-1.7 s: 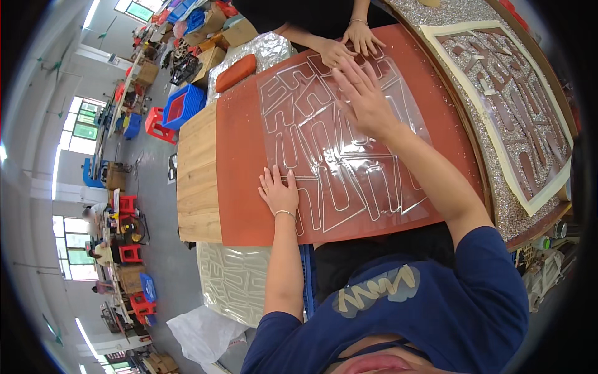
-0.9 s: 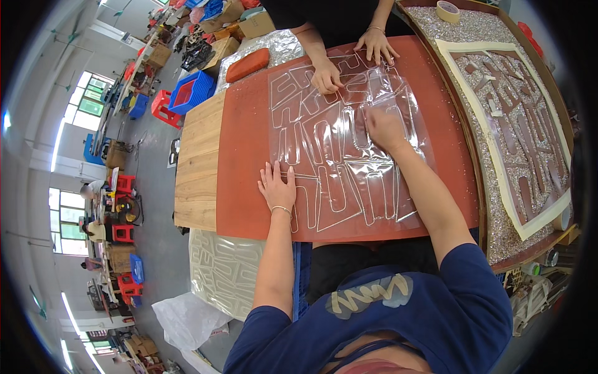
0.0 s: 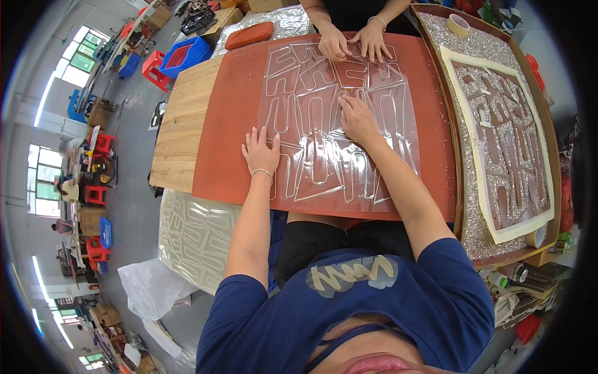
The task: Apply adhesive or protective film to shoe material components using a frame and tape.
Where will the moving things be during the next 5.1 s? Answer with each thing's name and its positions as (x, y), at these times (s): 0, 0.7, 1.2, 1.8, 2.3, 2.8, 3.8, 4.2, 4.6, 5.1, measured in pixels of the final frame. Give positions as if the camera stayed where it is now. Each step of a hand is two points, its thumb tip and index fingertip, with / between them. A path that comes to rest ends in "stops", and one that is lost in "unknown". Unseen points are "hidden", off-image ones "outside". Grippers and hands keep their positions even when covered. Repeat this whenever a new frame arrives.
clear plastic film: (338, 122) (338, 122) (338, 122) (338, 122) (338, 122) (338, 122) (338, 122) (338, 122) (322, 119) (334, 122)
left hand: (277, 138)/(262, 129) (273, 142)/(260, 134) (264, 142)/(255, 136) (269, 143)/(261, 136) (267, 143)/(259, 136) (267, 142)/(258, 136) (266, 143)/(258, 137) (264, 145)/(260, 139) (282, 79)/(277, 71) (316, 52)/(299, 42)
right hand: (345, 114)/(341, 101) (329, 117)/(332, 110) (315, 159)/(312, 156) (426, 17)/(411, 1) (398, 50)/(397, 47) (520, 66)/(515, 36) (382, 24)/(381, 5) (328, 64)/(325, 37) (346, 49)/(338, 37) (330, 88)/(326, 81)

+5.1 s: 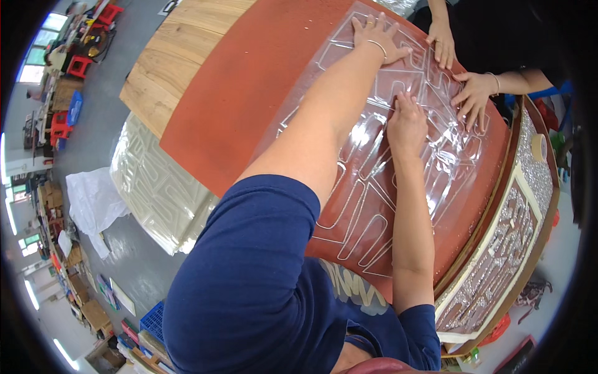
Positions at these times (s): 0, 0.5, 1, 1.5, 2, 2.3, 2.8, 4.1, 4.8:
clear plastic film: (376, 145) (385, 143) (385, 133) (379, 135) (379, 132) (383, 129) (384, 131) (385, 132) (372, 149)
left hand: (409, 50)/(396, 22) (413, 52)/(402, 25) (389, 39)/(396, 33) (382, 41)/(387, 37) (375, 37)/(383, 32) (367, 30)/(373, 26) (365, 33)/(366, 29) (350, 24)/(351, 21) (329, 42)/(329, 36)
right hand: (401, 108)/(401, 96) (404, 140)/(403, 127) (399, 136)/(402, 122) (392, 146)/(393, 133) (382, 156)/(382, 138) (383, 157)/(382, 139) (381, 158)/(381, 141) (389, 177)/(389, 153) (400, 199)/(400, 188)

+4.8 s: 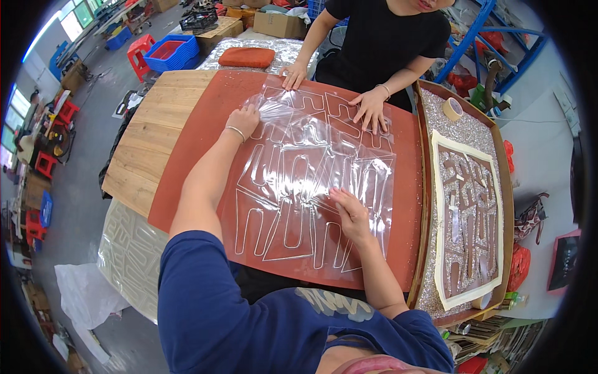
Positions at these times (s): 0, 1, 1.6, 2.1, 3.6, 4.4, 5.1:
clear plastic film: (306, 182) (302, 183) (306, 197) (300, 194) (286, 289) (272, 319) (293, 268)
left hand: (253, 118)/(252, 114) (243, 126)/(245, 117) (248, 128)/(247, 123) (234, 124)/(237, 121) (197, 310)/(197, 304) (160, 283)/(146, 274) (307, 337)/(322, 331)
right hand: (338, 203)/(332, 194) (348, 202)/(347, 189) (341, 213)/(337, 203) (336, 219)/(331, 212) (345, 349)/(341, 346) (348, 348)/(344, 354) (373, 217)/(382, 196)

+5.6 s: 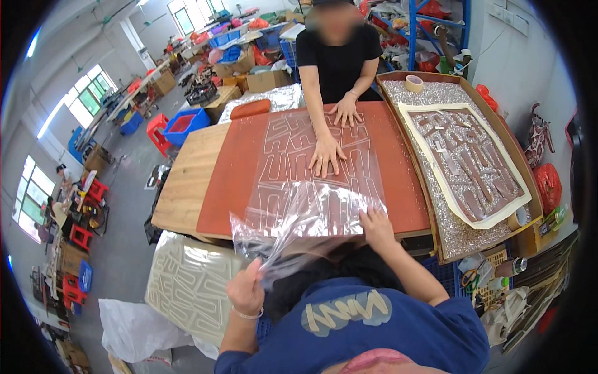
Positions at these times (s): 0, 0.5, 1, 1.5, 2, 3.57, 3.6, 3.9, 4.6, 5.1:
clear plastic film: (299, 220) (293, 221) (281, 241) (261, 235) (237, 216) (164, 173) (198, 140) (184, 146) (212, 169) (202, 181)
left hand: (259, 270)/(256, 261) (225, 284)/(223, 273) (175, 294)/(168, 281) (144, 269)/(140, 258) (117, 240)/(122, 235) (67, 159)/(65, 156) (79, 145)/(79, 143) (102, 179)/(107, 172) (178, 220)/(167, 222) (190, 233)/(181, 240)
right hand: (365, 224)/(364, 213) (375, 214)/(367, 201) (373, 237)/(372, 217) (340, 264)/(345, 250) (262, 298)/(260, 286) (237, 104)/(240, 106) (259, 79)/(260, 81) (284, 36)/(291, 34) (197, 73)/(199, 70) (174, 113)/(172, 94)

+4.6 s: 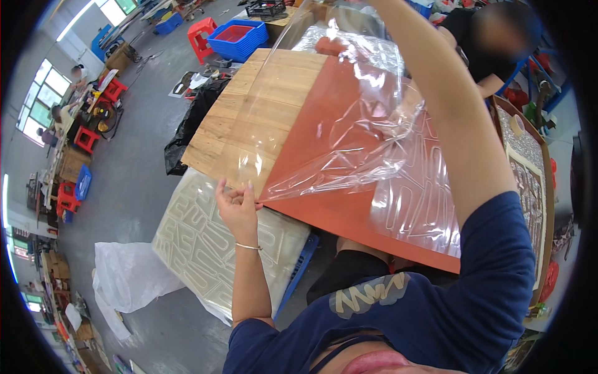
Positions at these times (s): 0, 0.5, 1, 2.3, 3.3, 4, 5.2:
clear plastic film: (318, 117) (291, 125) (295, 128) (301, 120) stops
tape-framed cutout stencil: (528, 210) (528, 210) (528, 210) (528, 235) (531, 233) (530, 230) (530, 238)
left hand: (251, 184)/(227, 176) (249, 187)/(231, 189) (247, 189)/(247, 196) (372, 207)/(372, 201) (377, 208)/(374, 204) stops
right hand: outside (278, 14)/outside (425, 183)/(412, 165) (509, 261)/(515, 254) (502, 260)/(506, 253) (509, 253)/(508, 255) (503, 277)/(516, 269)

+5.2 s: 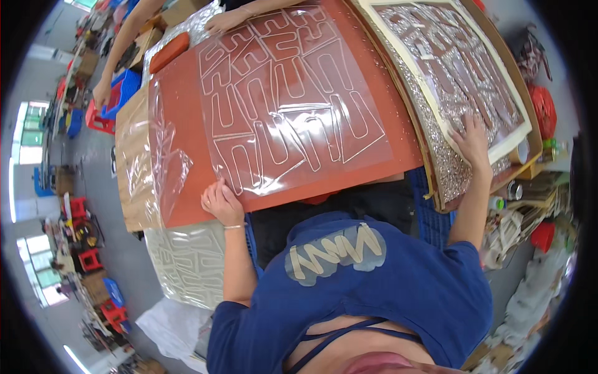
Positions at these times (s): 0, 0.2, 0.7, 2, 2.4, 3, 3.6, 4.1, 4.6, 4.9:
tape-framed cutout stencil: (448, 70) (449, 74) (453, 69) hidden (434, 89) (415, 88) (469, 19) (456, 24) (396, 97) (385, 86)
left hand: (226, 187)/(224, 180) (223, 188)/(219, 182) (225, 187)/(221, 181) (206, 190)/(198, 186) (344, 114)/(361, 113) (381, 131)/(375, 92) unknown
right hand: (454, 135)/(467, 115) (467, 182)/(475, 151) (491, 146)/(488, 137) unknown

